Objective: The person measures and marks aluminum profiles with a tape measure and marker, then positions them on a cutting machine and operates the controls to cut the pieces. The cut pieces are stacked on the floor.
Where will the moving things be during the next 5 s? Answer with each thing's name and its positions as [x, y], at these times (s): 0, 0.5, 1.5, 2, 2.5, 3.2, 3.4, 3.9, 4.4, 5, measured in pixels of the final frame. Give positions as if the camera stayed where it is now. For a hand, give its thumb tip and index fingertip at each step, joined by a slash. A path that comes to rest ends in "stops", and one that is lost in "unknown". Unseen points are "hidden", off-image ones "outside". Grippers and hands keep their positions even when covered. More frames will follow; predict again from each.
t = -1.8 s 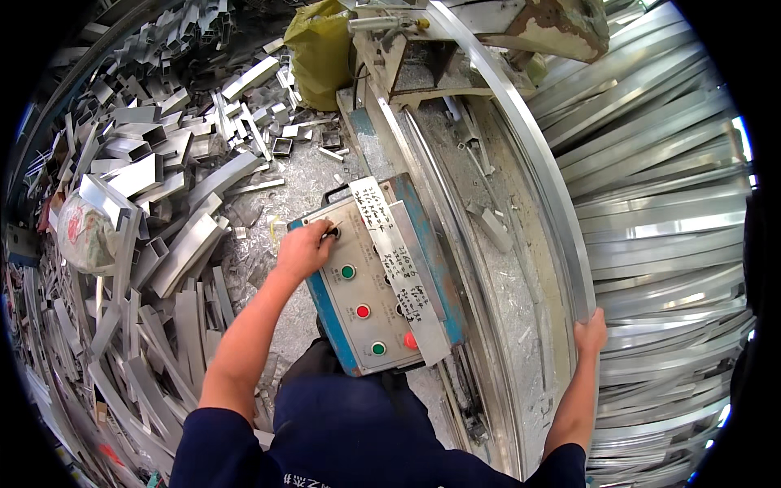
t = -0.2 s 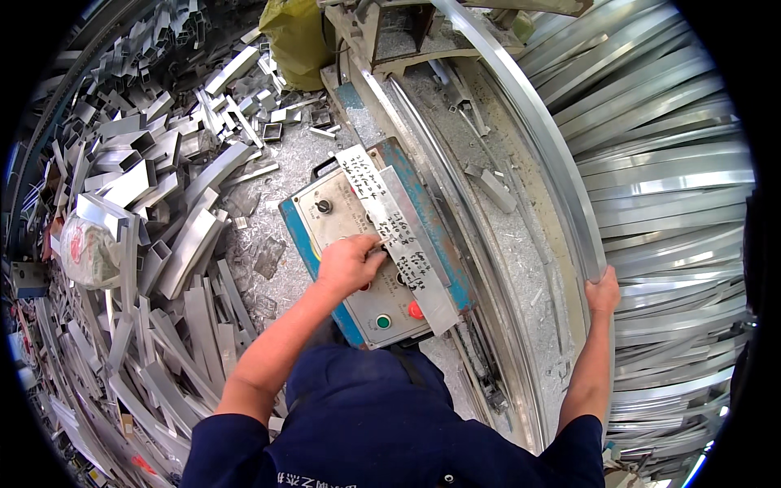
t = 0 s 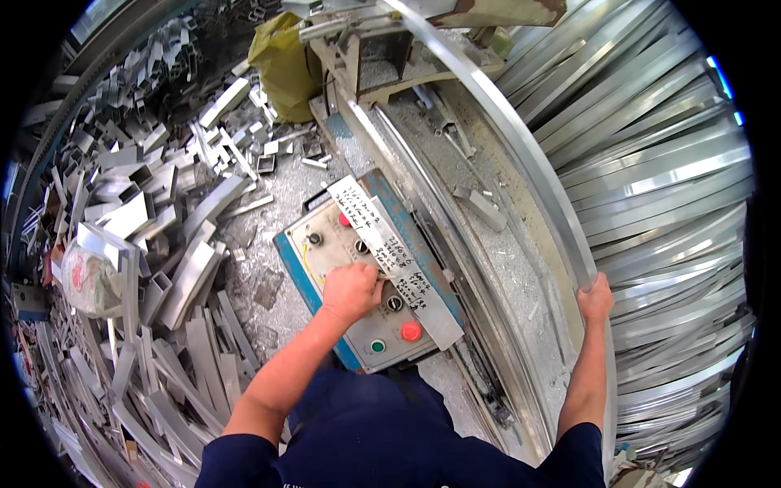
long aluminum profile: [549, 183] [554, 199] [563, 203] [553, 193] [552, 204] [552, 207] [552, 207] [553, 207] [549, 221] [557, 204]
thin marking pen: [383, 278] [378, 272] [365, 337] [384, 339] [380, 339] [379, 338] [379, 337] [381, 337] [365, 341] [328, 267]
left hand: [381, 279]/[369, 280] [381, 276]/[366, 279] [367, 345]/[356, 340] [380, 348]/[373, 340] [379, 348]/[370, 340] [378, 347]/[368, 339] [377, 347]/[367, 339] [378, 347]/[370, 338] [371, 352]/[364, 340] [333, 275]/[327, 270]

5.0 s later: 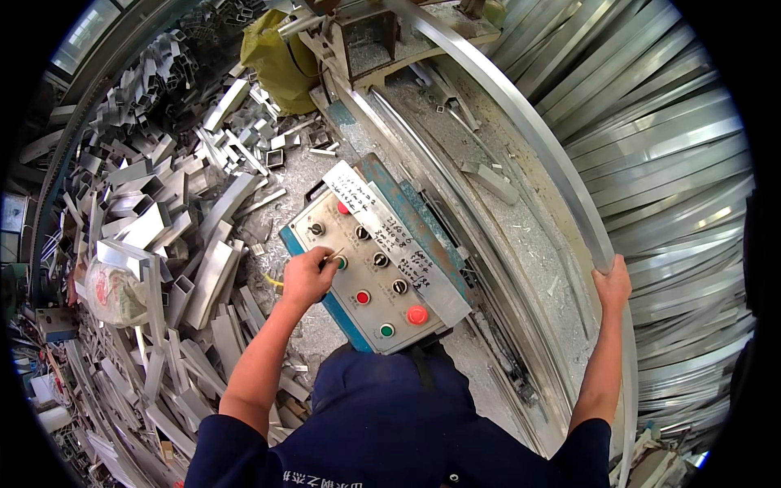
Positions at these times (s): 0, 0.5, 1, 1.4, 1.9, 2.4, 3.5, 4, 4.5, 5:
long aluminum profile: [566, 173] [575, 179] [573, 181] [569, 177] [567, 184] [567, 185] [576, 192] [567, 190] [566, 176] [563, 173]
thin marking pen: [333, 256] [382, 260] [360, 244] [360, 235] hidden hidden [400, 284] [408, 290] hidden hidden
left hand: [339, 264]/[333, 259] [376, 266]/[375, 259] [365, 251]/[355, 249] [362, 241]/[352, 239] [359, 237]/[352, 234] [342, 234]/[337, 232] [399, 293]/[385, 288] [388, 292]/[392, 286] [394, 295]/[387, 288] [391, 301]/[383, 292]

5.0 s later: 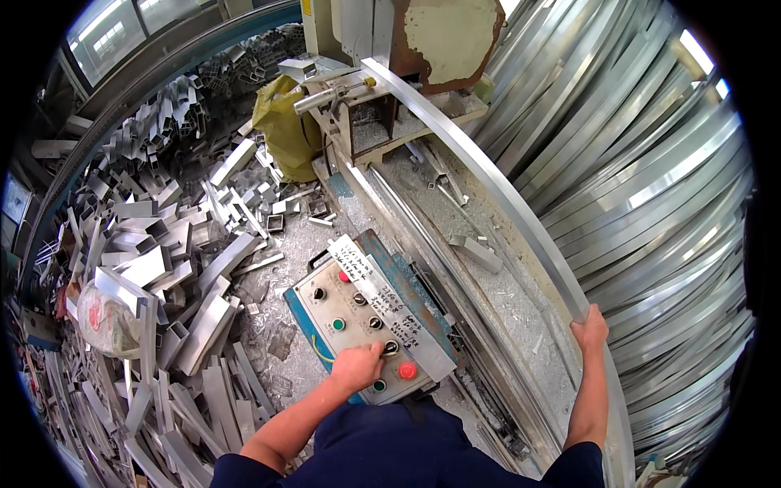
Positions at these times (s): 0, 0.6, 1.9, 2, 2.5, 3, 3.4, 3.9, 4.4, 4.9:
long aluminum profile: [539, 239] [536, 241] [531, 233] [531, 233] [528, 233] [569, 308] [583, 323] [553, 261] stops
thin marking pen: hidden hidden hidden hidden hidden hidden hidden [386, 344] [377, 317] [344, 324]
left hand: [382, 360]/[375, 352] [379, 359]/[372, 352] [378, 359]/[370, 352] [378, 358]/[370, 353] [376, 359]/[367, 352] [362, 361]/[355, 350] [358, 357]/[357, 343] [381, 349]/[375, 340] [374, 321]/[361, 323] [349, 333]/[338, 338]
right hand: [577, 323]/[589, 312] [571, 317]/[583, 305] [568, 310]/[578, 301] [567, 311]/[578, 301] [565, 311]/[575, 300] [543, 291]/[548, 283] [533, 280]/[541, 269] [572, 304]/[582, 296] stops

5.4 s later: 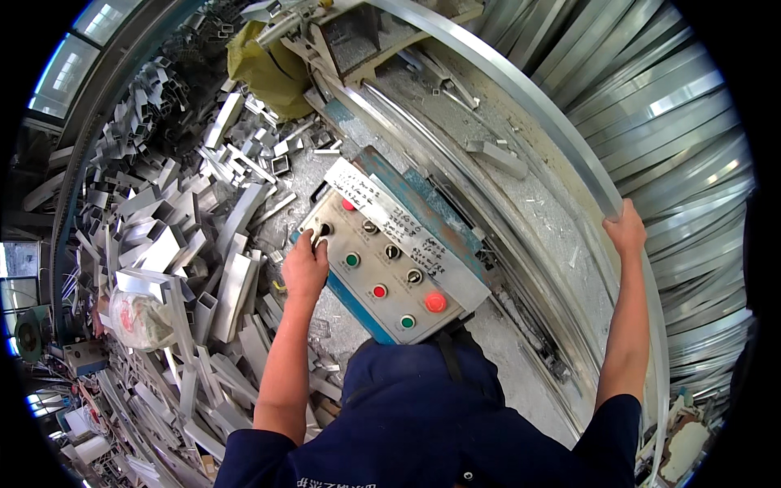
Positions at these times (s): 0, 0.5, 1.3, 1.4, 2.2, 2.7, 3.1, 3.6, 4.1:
long aluminum profile: [578, 149] [570, 142] [570, 137] [570, 134] stops
thin marking pen: [318, 237] [338, 260] [371, 299] [370, 293] [370, 279] [379, 295] [411, 347] stops
left hand: [324, 245]/[316, 240] [320, 237]/[319, 236] [369, 302]/[366, 296] [367, 297]/[365, 291] [363, 287]/[357, 288] [373, 308]/[370, 302] [396, 346]/[404, 334] [394, 347]/[402, 334] [397, 346]/[399, 338]

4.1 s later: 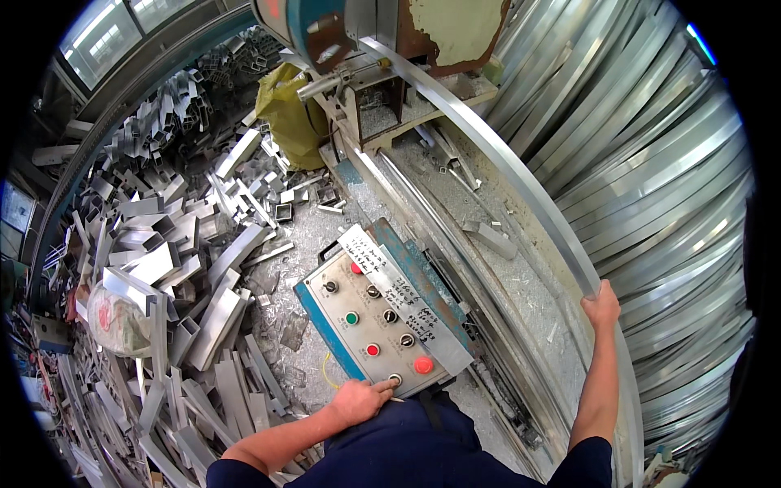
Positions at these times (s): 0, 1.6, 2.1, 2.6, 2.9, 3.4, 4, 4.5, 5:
long aluminum profile: [555, 220] [550, 228] [549, 225] [547, 225] [545, 223] [554, 224] [549, 226] [545, 226] [549, 294]
thin marking pen: [397, 399] [395, 398] [395, 398] [394, 398] [394, 398] hidden hidden [302, 312] [308, 321]
left hand: [381, 401]/[384, 394] [379, 402]/[386, 392] [379, 402]/[385, 392] [378, 400]/[381, 394] [377, 400]/[380, 394] [340, 326]/[338, 318] [331, 284]/[317, 289] [311, 311]/[303, 322] [320, 317]/[322, 327]
right hand: [589, 299]/[601, 289] [587, 301]/[600, 290] [587, 300]/[600, 291] [586, 300]/[599, 291] [586, 301]/[599, 291] [581, 297]/[598, 290] [587, 286]/[593, 283] [585, 294]/[593, 288] [557, 308]/[577, 291]

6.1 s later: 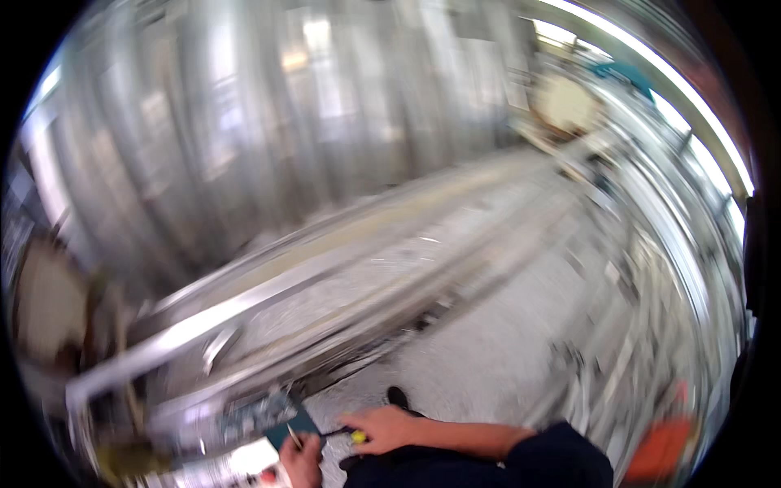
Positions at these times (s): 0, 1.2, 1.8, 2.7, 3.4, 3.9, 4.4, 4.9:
blue and yellow tape measure: [359, 436] [311, 322] [306, 304] [523, 244] [578, 197] [603, 169] [623, 168] [631, 164]
thin marking pen: [294, 437] [133, 372] hidden hidden [612, 259] [639, 239] [647, 214] [641, 188]
left hand: [303, 434]/[305, 443] [134, 364]/[143, 369] [172, 342]/[187, 352] [511, 256]/[512, 250] [575, 189]/[576, 194] [602, 165]/[603, 169] [622, 164]/[623, 169] [630, 161]/[630, 167]
right hand: [360, 443]/[343, 413] [309, 335]/[309, 315] [300, 318]/[300, 301] [531, 249]/[531, 251] [612, 250]/[605, 252] [640, 240]/[636, 234] [646, 209]/[644, 208] [633, 167]/[630, 164]

